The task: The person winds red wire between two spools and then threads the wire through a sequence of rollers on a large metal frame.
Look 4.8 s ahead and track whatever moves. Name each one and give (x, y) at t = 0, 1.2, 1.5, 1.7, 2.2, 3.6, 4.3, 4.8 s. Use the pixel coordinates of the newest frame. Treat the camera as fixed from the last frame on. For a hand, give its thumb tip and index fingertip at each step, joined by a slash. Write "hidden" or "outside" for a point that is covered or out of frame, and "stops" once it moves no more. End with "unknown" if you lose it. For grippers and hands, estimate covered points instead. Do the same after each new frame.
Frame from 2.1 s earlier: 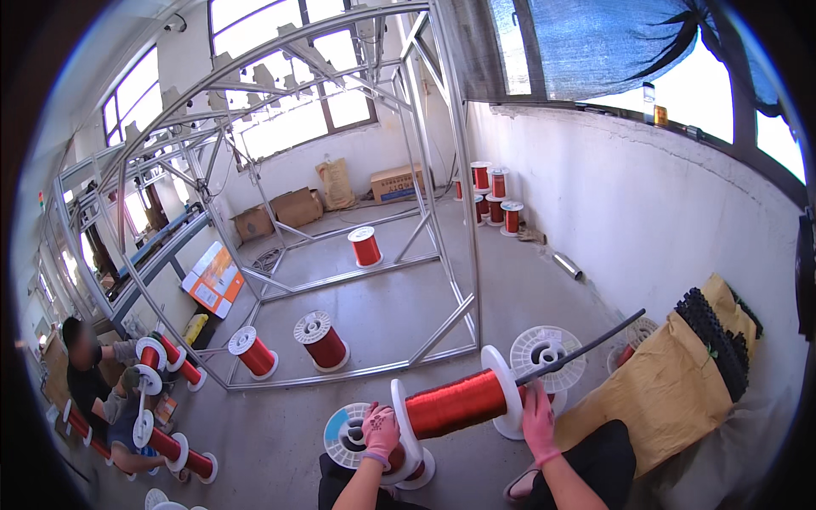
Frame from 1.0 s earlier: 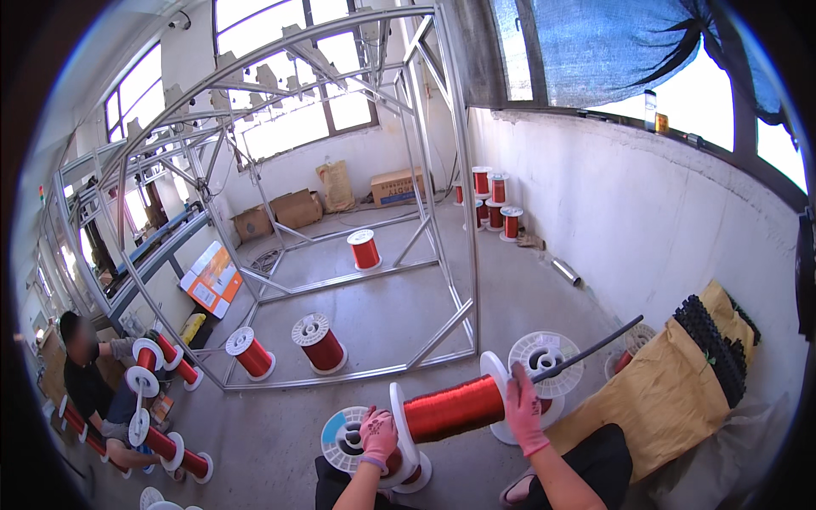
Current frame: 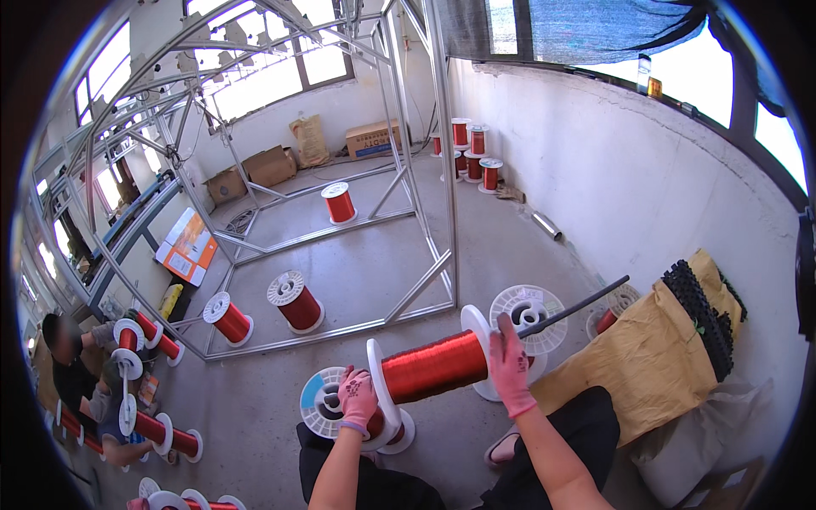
right hand: (498, 350)/(503, 332) (506, 404)/(513, 385) (491, 363)/(501, 343) (508, 404)/(516, 386) (507, 390)/(513, 372) (510, 397)/(517, 380) (502, 350)/(510, 331) (501, 371)/(512, 350)

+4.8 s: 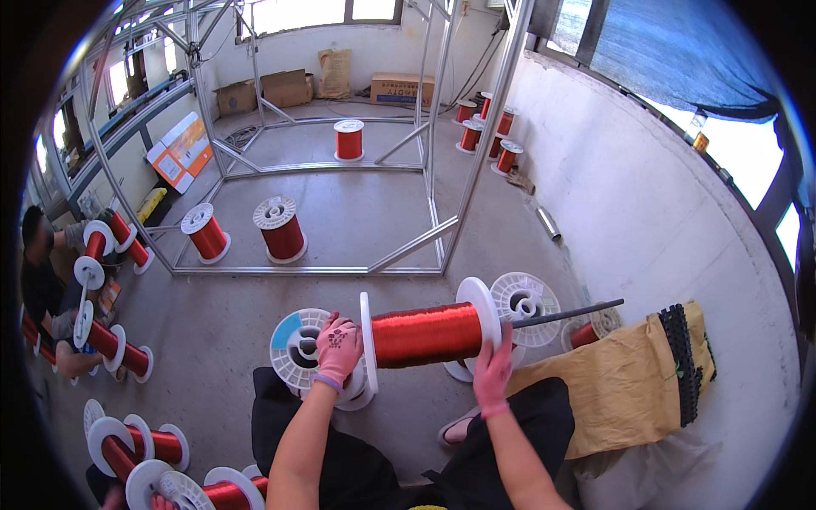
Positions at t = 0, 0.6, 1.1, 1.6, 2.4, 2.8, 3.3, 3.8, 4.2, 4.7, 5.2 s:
right hand: (488, 354)/(504, 336) (489, 383)/(496, 370) (487, 388)/(494, 376) (492, 379)/(501, 360) (477, 389)/(482, 381) (484, 361)/(493, 345) (475, 379)/(480, 369) (477, 388)/(490, 371) (475, 392)/(483, 380) (487, 381)/(497, 367) (499, 375)/(512, 360)

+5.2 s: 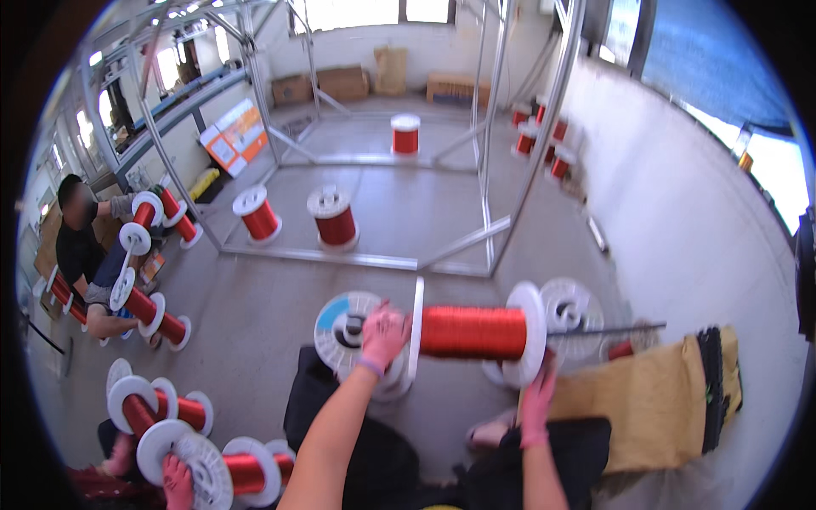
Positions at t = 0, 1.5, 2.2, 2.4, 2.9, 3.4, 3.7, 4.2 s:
right hand: (535, 380)/(550, 367) (539, 337)/(552, 322) (507, 396)/(516, 385) (537, 347)/(547, 333) (529, 342)/(544, 328) (533, 345)/(544, 332) (535, 366)/(543, 354) (542, 353)/(553, 338)

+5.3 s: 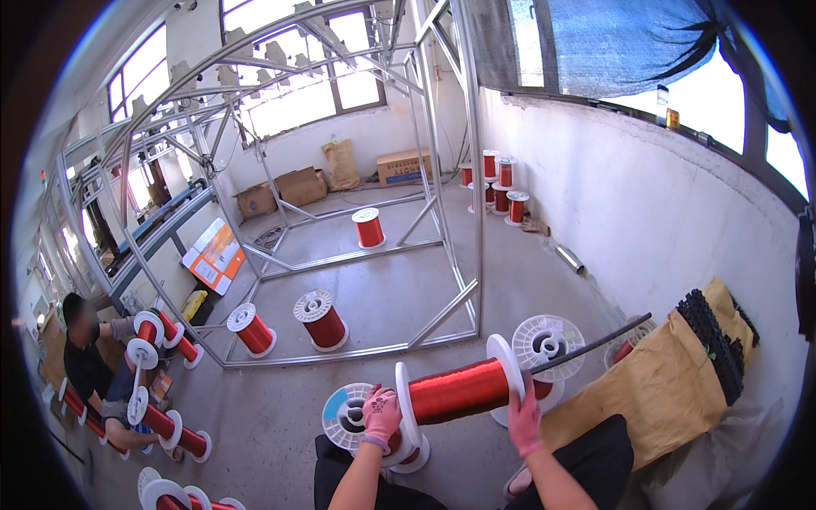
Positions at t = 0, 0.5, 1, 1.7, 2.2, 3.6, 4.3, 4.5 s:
right hand: (513, 393)/(523, 375) (514, 407)/(522, 391) (515, 412)/(524, 392) (531, 402)/(536, 387) (533, 390)/(537, 375) (541, 385)/(545, 372) (520, 411)/(531, 400) (546, 393)/(548, 383)

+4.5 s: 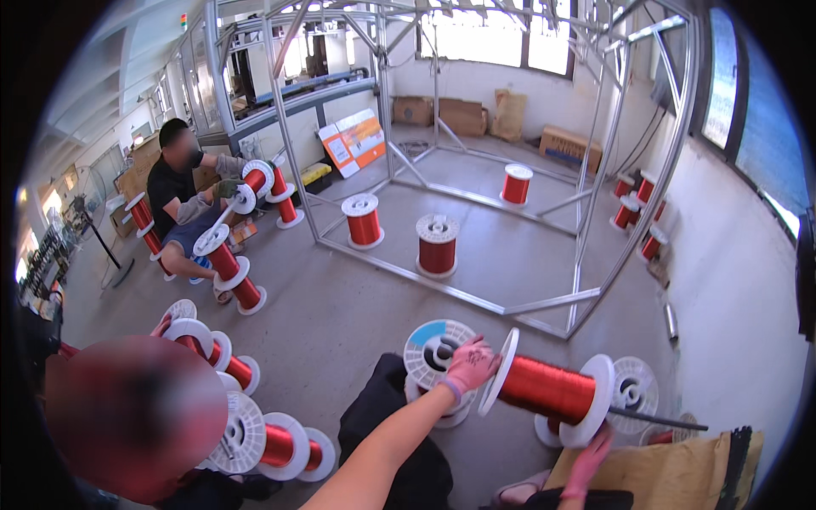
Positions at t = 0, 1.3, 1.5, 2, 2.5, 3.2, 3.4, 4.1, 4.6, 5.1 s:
left hand: (500, 358)/(488, 362) (503, 354)/(492, 362) (505, 356)/(491, 363) (503, 356)/(490, 362) (499, 359)/(486, 364) (490, 359)/(483, 361) stops
right hand: (602, 432)/(606, 423) (592, 416)/(609, 407) (606, 422)/(613, 413) (604, 433)/(610, 427) (606, 426)/(612, 418) (579, 429)/(596, 417) (587, 446)/(594, 437) (581, 421)/(596, 412) (564, 440)/(575, 431) (554, 448)/(562, 442)

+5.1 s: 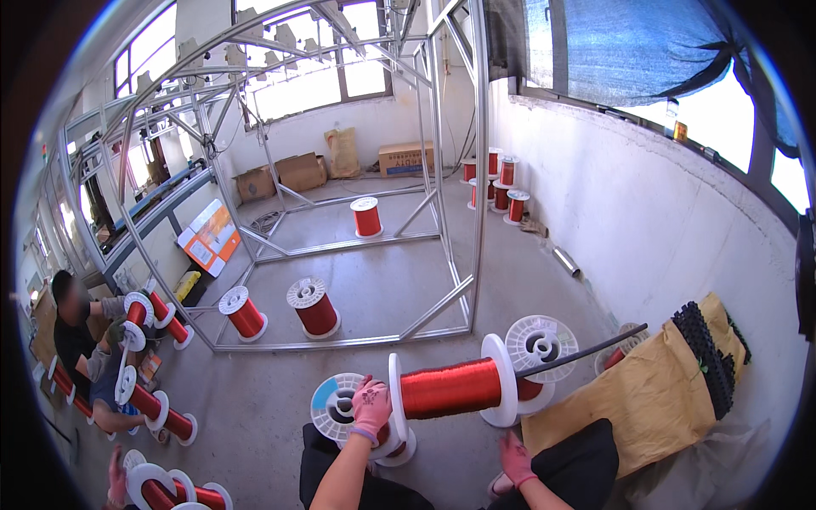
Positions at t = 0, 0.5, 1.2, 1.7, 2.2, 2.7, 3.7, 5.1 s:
white spool of red wire: (450, 389) (451, 388) (451, 389) (451, 389) (451, 388) (448, 386) (442, 381) (432, 361)
long dark metal rod: (561, 361) (564, 361) (565, 362) (564, 362) (560, 362) (557, 356) (548, 349) (505, 323)
left hand: (391, 391)/(388, 393) (390, 392)/(387, 393) (393, 389)/(389, 392) (395, 391)/(391, 393) (391, 393)/(388, 392) (387, 394)/(386, 390) (382, 391)/(380, 380) (303, 347)/(304, 342)
right hand: (502, 431)/(508, 421) (502, 381)/(510, 368) (505, 378)/(511, 366) (504, 378)/(510, 369) (523, 383)/(524, 377) (507, 373)/(498, 371) (512, 366)/(503, 366) (508, 236)/(511, 224)

